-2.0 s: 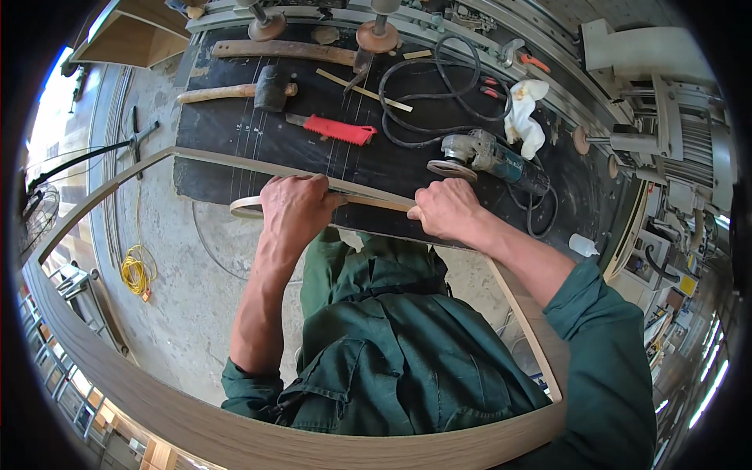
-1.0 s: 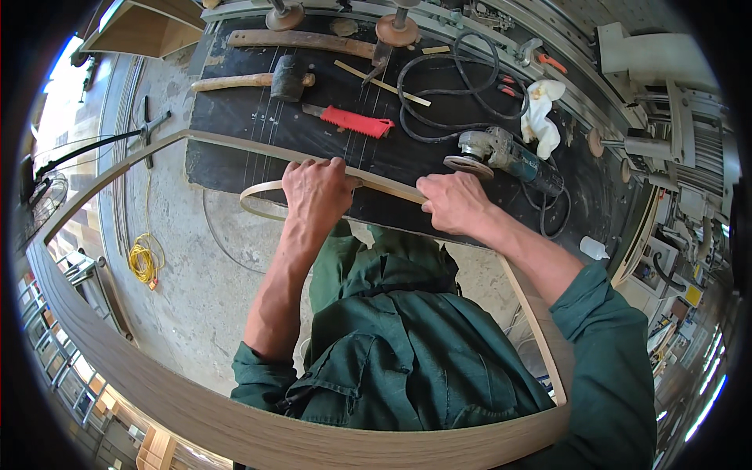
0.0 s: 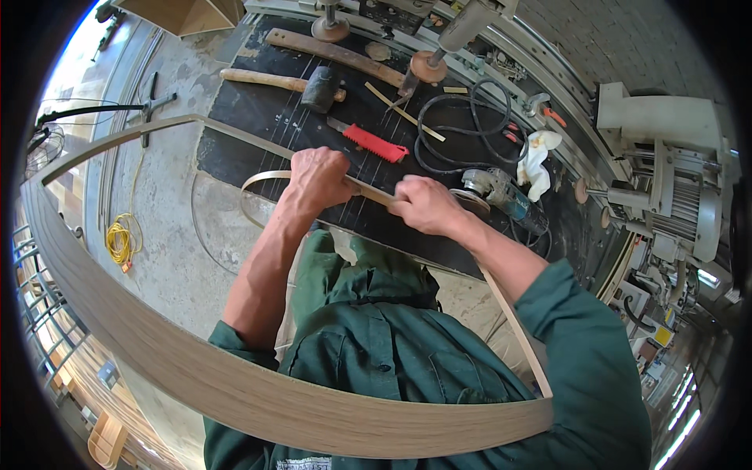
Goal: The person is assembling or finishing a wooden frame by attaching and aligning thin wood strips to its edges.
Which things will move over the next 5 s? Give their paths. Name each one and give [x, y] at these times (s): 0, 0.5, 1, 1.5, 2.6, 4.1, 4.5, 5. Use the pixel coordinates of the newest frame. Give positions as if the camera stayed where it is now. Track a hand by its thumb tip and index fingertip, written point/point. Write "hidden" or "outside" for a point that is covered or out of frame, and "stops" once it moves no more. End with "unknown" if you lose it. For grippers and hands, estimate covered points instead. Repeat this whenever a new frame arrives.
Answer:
large rectangular wooden frame: [276, 407] [288, 407] [274, 390] [260, 410] [266, 418] [259, 412] [265, 407] [273, 406]
long thin wood edge-banding strip: [371, 194] [389, 204] [392, 223] [361, 211] [367, 213] [366, 208] [351, 200] [364, 205]
left hand: [349, 186]/[333, 178] [351, 193]/[338, 184] [378, 225]/[371, 216] [331, 205]/[319, 201] [332, 205]/[318, 201] [328, 192]/[317, 183] [329, 192]/[315, 180] [326, 191]/[310, 177]
right hand: [395, 208]/[409, 207] [440, 238]/[451, 231] [406, 237]/[413, 229] [398, 234]/[408, 226] [405, 237]/[414, 228] [396, 230]/[410, 226] [354, 207]/[375, 208] [398, 226]/[414, 224]

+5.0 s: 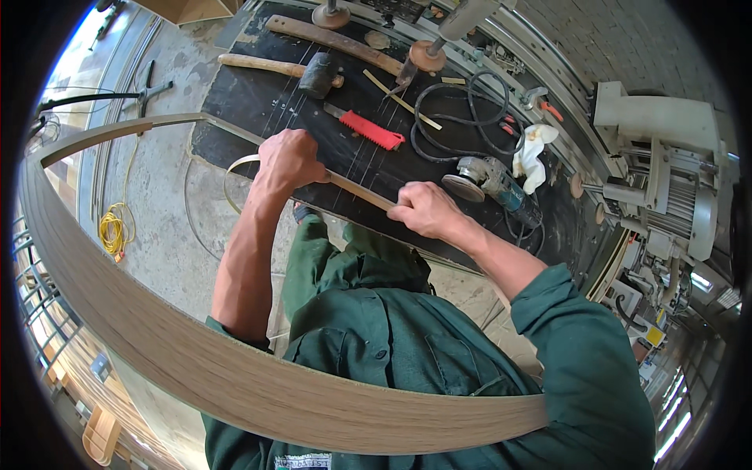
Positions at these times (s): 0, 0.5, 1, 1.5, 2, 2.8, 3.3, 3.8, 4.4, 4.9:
large rectangular wooden frame: [264, 395] [272, 419] [254, 397] [226, 338] [231, 350] [225, 392] [229, 400] [229, 405] [232, 368] [217, 325]
long thin wood edge-banding strip: [358, 192] [383, 206] [346, 185] [316, 170] [322, 186] [319, 189] [312, 174] [311, 174] [310, 174] [294, 164]
left hand: [321, 177]/[305, 163] [318, 178]/[305, 165] [322, 177]/[306, 166] [300, 174]/[281, 167] [273, 172]/[261, 174] [297, 194]/[273, 196] [277, 163]/[261, 164] [275, 160]/[262, 162] [276, 161]/[259, 151] [285, 161]/[265, 150]
right hand: [393, 214]/[408, 212] [459, 250]/[465, 246] [367, 200]/[382, 200] [341, 184]/[350, 179] [366, 215]/[372, 203] [349, 194]/[349, 193] [347, 195]/[348, 194] [348, 195]/[348, 192] [336, 185]/[350, 187] [304, 171]/[312, 162]

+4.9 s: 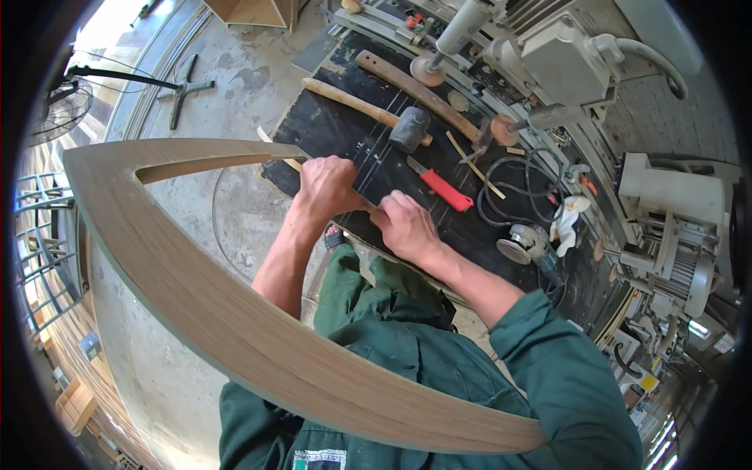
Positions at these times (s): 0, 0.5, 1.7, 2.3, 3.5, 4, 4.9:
large rectangular wooden frame: [270, 352] [246, 407] [257, 388] [257, 395] [270, 351] [292, 402] [263, 352]
long thin wood edge-banding strip: [368, 207] [385, 216] [377, 209] [357, 192] [395, 220] [415, 237] [358, 188]
left hand: [358, 201]/[338, 187] [347, 210]/[338, 211] [338, 183]/[331, 174] [340, 181]/[334, 172] [342, 179]/[334, 167] [342, 180]/[332, 170] [346, 184]/[340, 180]
right hand: [377, 216]/[386, 209] [408, 236]/[408, 234] [401, 232]/[412, 235] [367, 202]/[381, 207] [445, 265]/[453, 264] [470, 281]/[477, 282] [359, 193]/[366, 191]

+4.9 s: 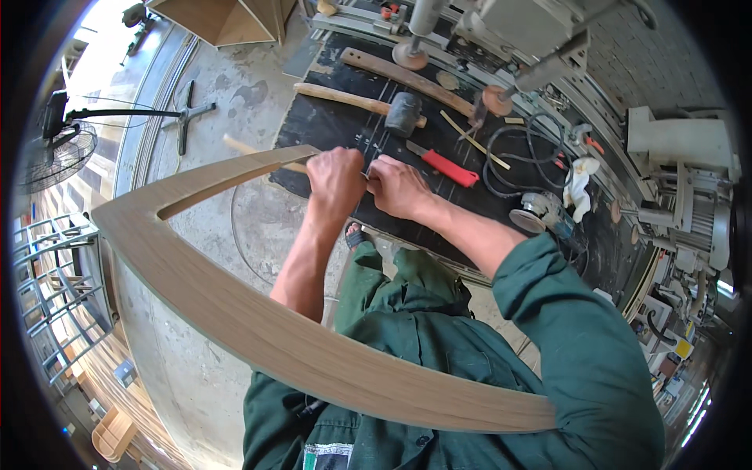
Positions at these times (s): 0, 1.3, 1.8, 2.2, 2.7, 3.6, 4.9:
large rectangular wooden frame: [288, 348] [278, 370] [275, 351] [287, 307] [264, 346] [261, 358] [270, 355]
long thin wood edge-banding strip: [367, 179] [430, 213] [333, 158] [381, 180] [368, 173] [375, 176] [377, 176]
left hand: [355, 176]/[348, 174] [294, 186]/[294, 176] [291, 184]/[293, 172] [306, 181]/[304, 179] [318, 179]/[317, 180] [338, 182]/[337, 182] [341, 181]/[339, 179]
right hand: [368, 184]/[374, 181] [339, 164]/[357, 166] [339, 165]/[353, 162] [334, 152]/[313, 125] [323, 157]/[301, 136] [330, 149]/[304, 132] [319, 147]/[306, 133]

